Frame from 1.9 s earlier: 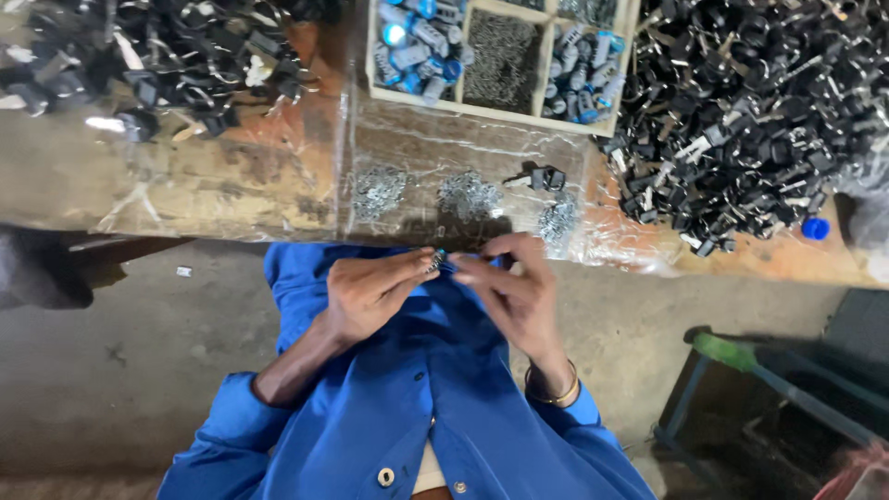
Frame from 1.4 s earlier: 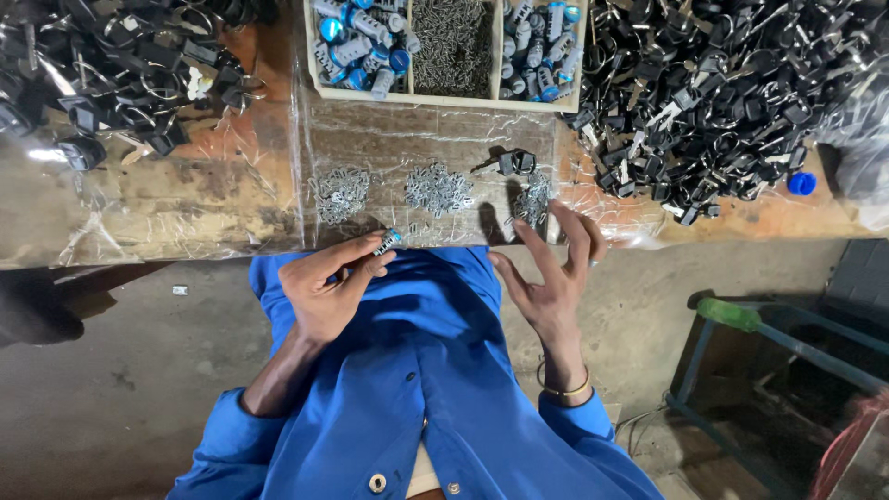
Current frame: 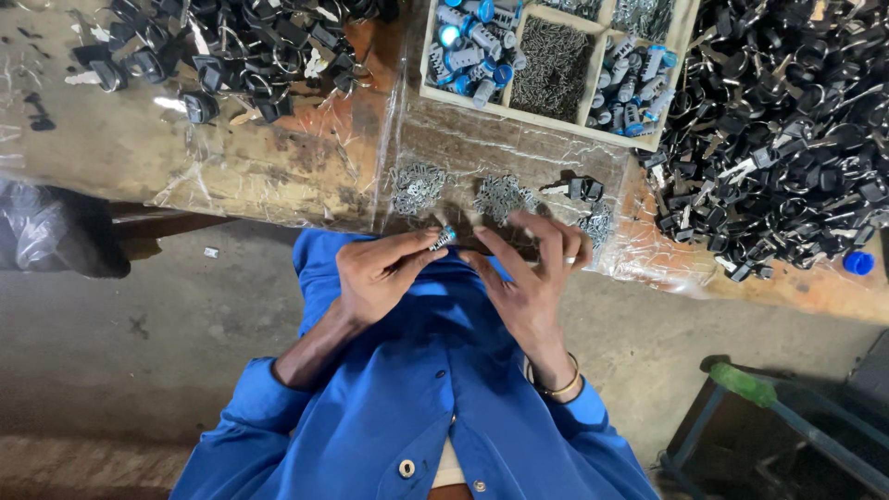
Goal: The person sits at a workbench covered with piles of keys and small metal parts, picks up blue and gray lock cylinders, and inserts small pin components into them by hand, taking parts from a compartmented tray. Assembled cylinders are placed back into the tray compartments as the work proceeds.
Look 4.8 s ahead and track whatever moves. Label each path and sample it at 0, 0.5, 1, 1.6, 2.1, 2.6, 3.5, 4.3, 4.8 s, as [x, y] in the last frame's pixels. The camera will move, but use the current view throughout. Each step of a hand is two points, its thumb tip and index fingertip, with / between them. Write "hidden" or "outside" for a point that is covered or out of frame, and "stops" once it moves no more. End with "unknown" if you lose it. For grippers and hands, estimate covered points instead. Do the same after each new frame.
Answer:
blue-capped gray lock cylinder: [443, 239] [441, 236] [448, 237] [471, 271] [467, 248] [458, 251] [451, 238] hidden hidden
black-headed keys on a ring: [579, 189] [579, 189] [579, 189] [571, 224] [565, 254] [522, 256] [521, 242] hidden hidden
left hand: [435, 253]/[429, 234] [437, 251]/[428, 231] [426, 253]/[433, 238] [466, 281]/[469, 264] [460, 250]/[465, 237] [457, 255]/[459, 238] [448, 239]/[450, 224] [471, 287]/[475, 256] [508, 228]/[513, 204]
right hand: [469, 261]/[484, 238] [468, 254]/[473, 245] [448, 256]/[459, 239] [522, 223]/[538, 193] [553, 255]/[559, 240] [499, 262]/[539, 230] [506, 250]/[507, 226] [704, 126]/[715, 113] [641, 152]/[674, 132]

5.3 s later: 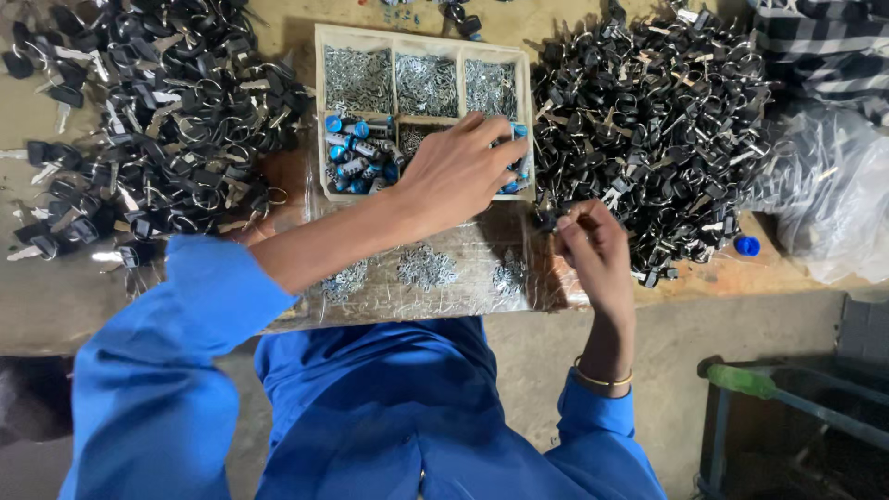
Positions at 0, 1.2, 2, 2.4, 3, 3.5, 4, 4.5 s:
left hand: [506, 178]/[515, 150] [396, 161]/[396, 135] [405, 161]/[399, 139] [405, 165]/[400, 147] stops
right hand: [566, 223]/[567, 228] [442, 169]/[446, 159] [431, 136]/[426, 132] [425, 145]/[414, 145] [432, 145]/[428, 132] [444, 146]/[445, 136] [421, 158]/[415, 152] [418, 160]/[409, 151]

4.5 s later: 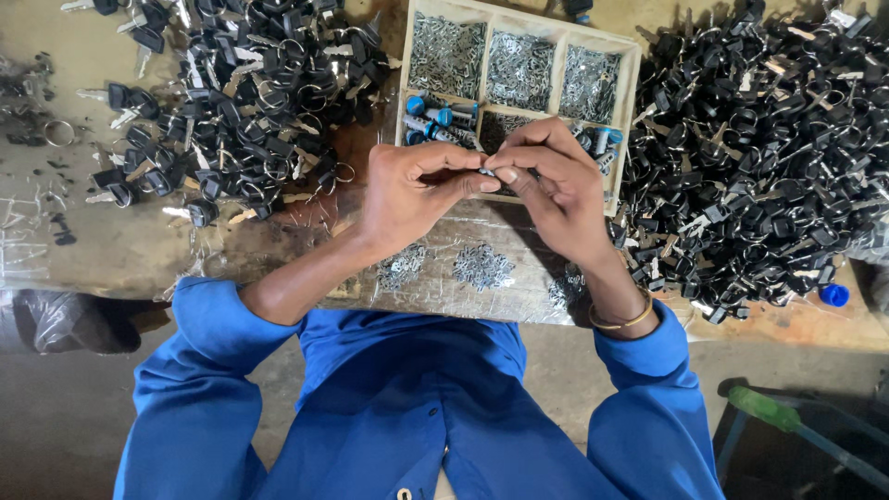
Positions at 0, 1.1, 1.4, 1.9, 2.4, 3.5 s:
right hand: [503, 171]/[496, 161] [517, 162]/[519, 156] [530, 138]/[538, 135] [511, 163]/[517, 150] [510, 168]/[507, 153] [507, 155]/[512, 151]

